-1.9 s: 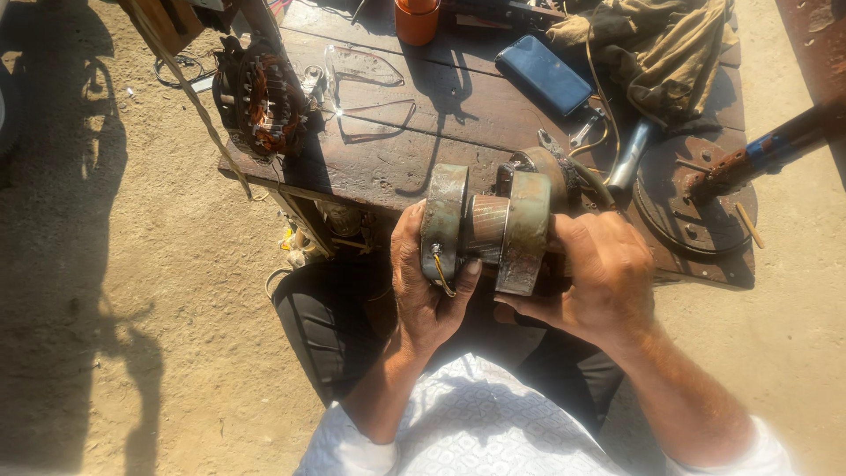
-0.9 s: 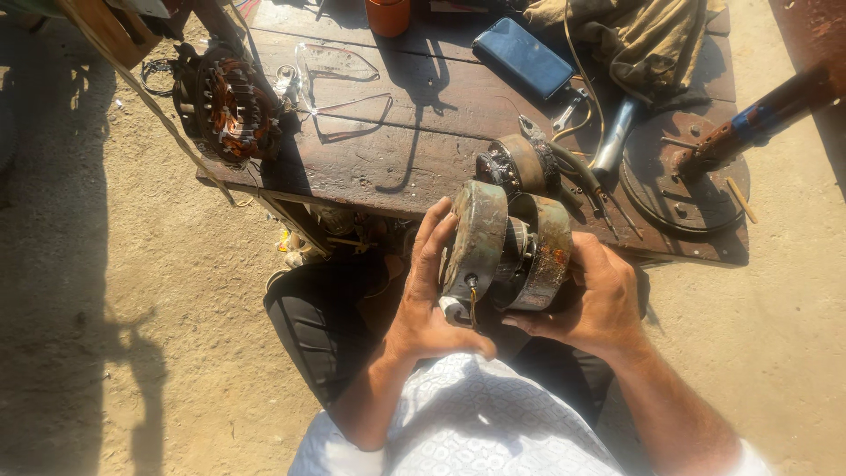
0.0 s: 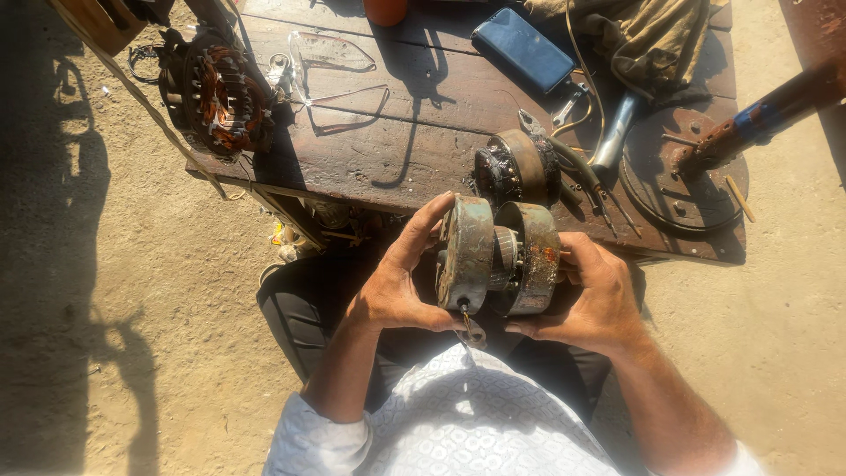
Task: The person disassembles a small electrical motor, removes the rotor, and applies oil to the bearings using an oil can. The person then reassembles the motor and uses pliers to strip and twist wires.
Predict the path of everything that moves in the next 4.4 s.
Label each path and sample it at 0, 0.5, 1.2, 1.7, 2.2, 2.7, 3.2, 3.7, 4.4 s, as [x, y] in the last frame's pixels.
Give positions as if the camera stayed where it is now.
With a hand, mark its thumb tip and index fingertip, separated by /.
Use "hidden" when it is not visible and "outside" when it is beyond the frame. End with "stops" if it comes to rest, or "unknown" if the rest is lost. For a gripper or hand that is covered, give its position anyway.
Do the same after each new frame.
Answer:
grey-green motor housing with rotor shaft: [498, 257] [498, 256] [480, 252] [413, 202] [402, 147] stops
left hand: [457, 328]/[447, 198] [458, 323]/[447, 200] [446, 307]/[429, 201] [345, 218]/[394, 189] [343, 162]/[363, 168] [413, 186]/[359, 130] [421, 189]/[388, 143] [423, 183]/[387, 137] [427, 174]/[375, 124]
right hand: [511, 326]/[536, 243] [511, 327]/[536, 245] [495, 313]/[530, 239] [474, 204]/[487, 149] [420, 108]/[428, 107] [415, 88]/[411, 89] [417, 80]/[406, 98] [413, 88]/[416, 83] [408, 88]/[403, 84]

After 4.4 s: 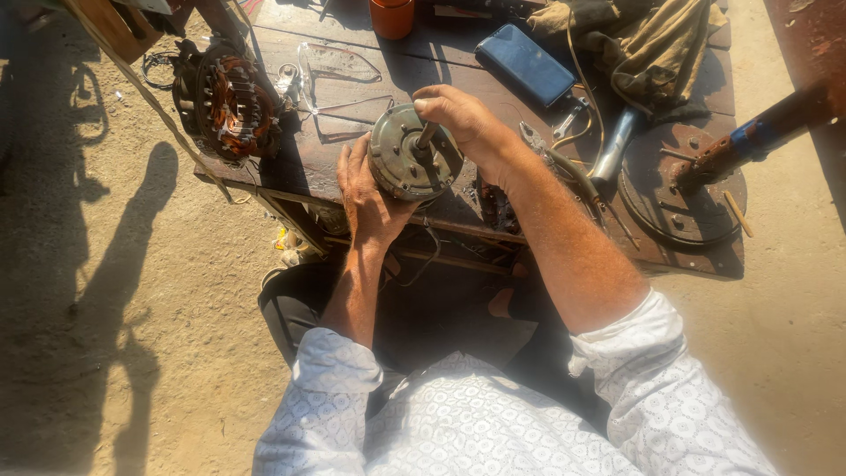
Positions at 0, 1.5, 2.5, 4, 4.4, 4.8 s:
grey-green motor housing with rotor shaft: [412, 156] [406, 172] [405, 158] [400, 146] [399, 160] [399, 159]
left hand: [435, 188]/[386, 138] [393, 117]/[380, 113] [408, 204]/[355, 130] [424, 186]/[353, 129] [426, 206]/[359, 132] [422, 203]/[357, 130]
right hand: [420, 106]/[415, 101] [402, 132]/[410, 102] [412, 99]/[401, 102] [391, 192]/[416, 97] [397, 220]/[402, 106] [386, 212]/[411, 107]

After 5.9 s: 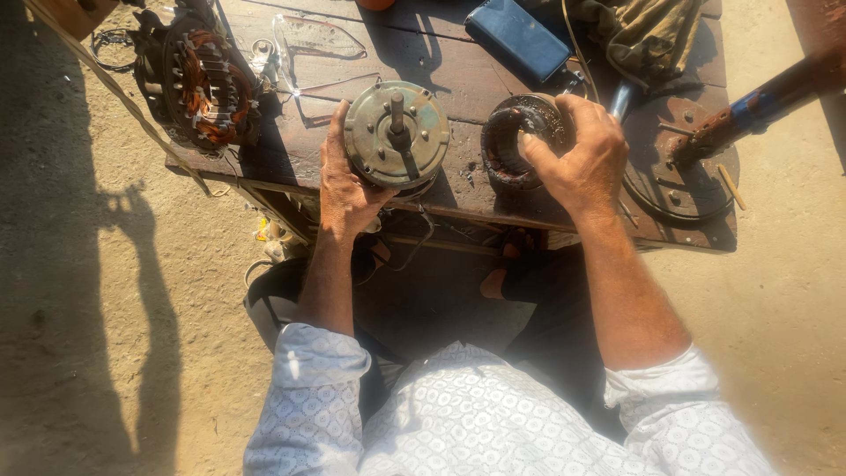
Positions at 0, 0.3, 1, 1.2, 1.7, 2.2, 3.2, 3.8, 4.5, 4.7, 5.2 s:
grey-green motor housing with rotor shaft: [395, 139] [386, 136] [395, 138] [398, 136] [415, 137] [463, 161] [419, 98] [410, 136] [432, 136] [433, 152] [418, 159]
stator ring with blackened windings: [524, 140] [505, 135] [482, 76] stops
orange oil can body: [375, 4] [375, 4] [375, 4] [375, 4] [375, 4] [375, 4] [375, 4] [375, 4] [375, 4] [375, 4] outside
left hand: [415, 188]/[341, 109] [411, 183]/[332, 107] [416, 186]/[344, 113] [420, 184]/[347, 108] [416, 186]/[379, 100] [433, 168]/[489, 138] [451, 187]/[406, 78] [425, 152]/[355, 99] [429, 116]/[408, 91] [431, 110]/[409, 93] [437, 172]/[362, 105]
right hand: [529, 136]/[555, 105] [528, 115]/[541, 87] [528, 105]/[544, 93] [537, 181]/[561, 165] [537, 175]/[556, 170] [536, 172]/[555, 167] [534, 171]/[554, 168] [519, 118]/[543, 98] outside outside outside

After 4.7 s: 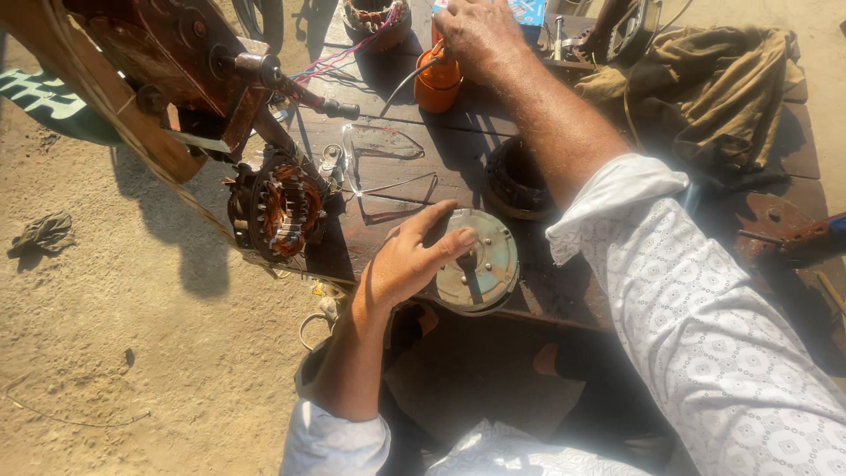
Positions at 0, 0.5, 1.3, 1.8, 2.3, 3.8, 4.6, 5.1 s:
grey-green motor housing with rotor shaft: [468, 262] [452, 280] [455, 298] stops
orange oil can body: [438, 85] [464, 112] [526, 353] [506, 374] [480, 385] [432, 344] [433, 342] [425, 339]
oil can pump cap with spout and lever: [442, 56] [484, 80] [548, 336] [541, 342] [520, 359] [494, 220] [493, 220] [506, 254]
left hand: [467, 234]/[448, 200] [470, 294]/[402, 226] [564, 392]/[528, 310] [472, 393]/[499, 325] [435, 385]/[501, 354] [385, 352]/[433, 324] [388, 354]/[432, 321] [386, 359]/[409, 307]
right hand: [450, 47]/[440, 20] [488, 88]/[500, 61] [563, 362]/[563, 327] [569, 363]/[564, 320] [548, 379]/[540, 334] [521, 239]/[525, 204] [516, 235]/[525, 209] [550, 270]/[550, 229]

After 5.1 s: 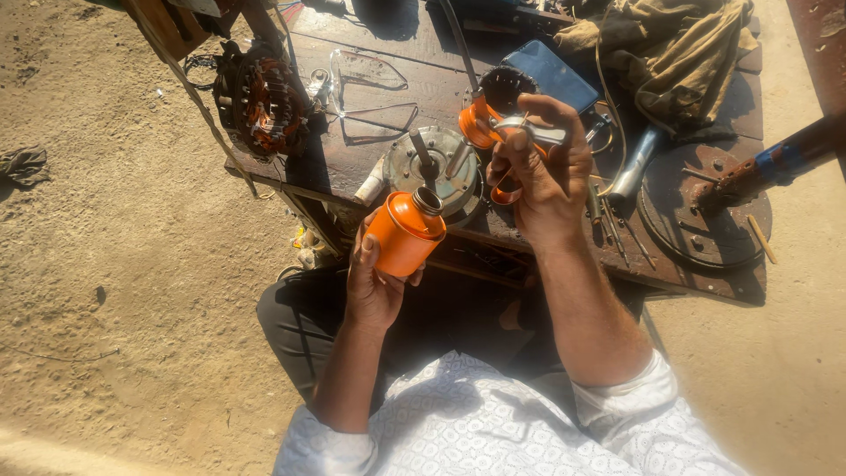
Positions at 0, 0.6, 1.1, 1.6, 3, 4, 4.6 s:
orange oil can body: [403, 235] [406, 224] [404, 217] [399, 219] [390, 211] stops
oil can pump cap with spout and lever: [480, 124] [454, 190] [452, 172] [444, 182] [476, 117] [477, 114] [468, 129]
left hand: [365, 240]/[390, 209] [383, 234]/[389, 194] [379, 231]/[380, 193] [384, 237]/[371, 194] [365, 230]/[356, 195] stops
right hand: [518, 136]/[521, 105] [498, 196]/[485, 171] [497, 181]/[489, 156] [486, 180]/[472, 161] [504, 136]/[510, 113] [498, 129]/[507, 114] [494, 143]/[502, 118]

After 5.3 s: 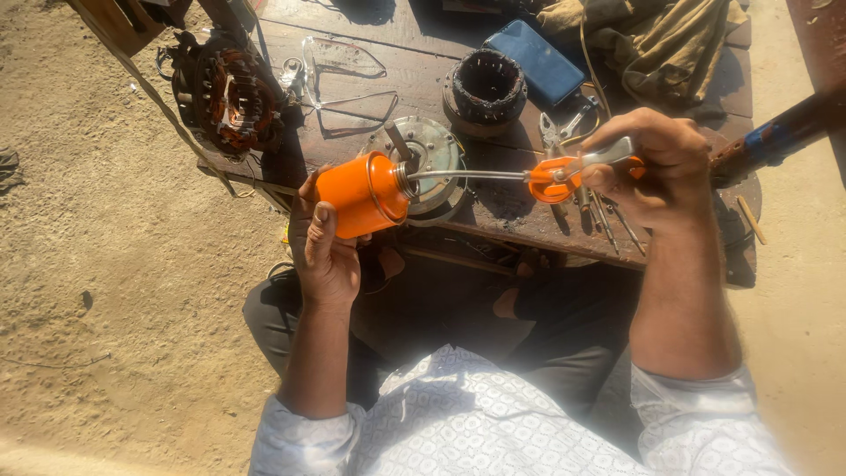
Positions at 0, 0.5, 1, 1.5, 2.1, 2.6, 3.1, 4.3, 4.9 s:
orange oil can body: [361, 194] [374, 188] [354, 183] [352, 185] [351, 187] [353, 186] [354, 188] [425, 230] [460, 232]
oil can pump cap with spout and lever: [554, 180] [497, 188] [553, 159] [550, 160] [547, 163] [551, 162] [546, 164] [495, 160] [499, 199]
left hand: [323, 208]/[324, 170] [345, 201]/[330, 163] [323, 195]/[315, 166] [320, 198]/[312, 169] [320, 201]/[315, 171] [320, 201]/[316, 170] [322, 201]/[317, 172] [375, 239]/[418, 210] [399, 237]/[459, 224]
right hand: [590, 170]/[595, 149] [516, 179]/[519, 157] [582, 148]/[594, 127] [573, 150]/[586, 128] [570, 152]/[583, 130] [573, 153]/[587, 129] [570, 154]/[584, 132] [578, 156]/[558, 143] [566, 193]/[548, 175]

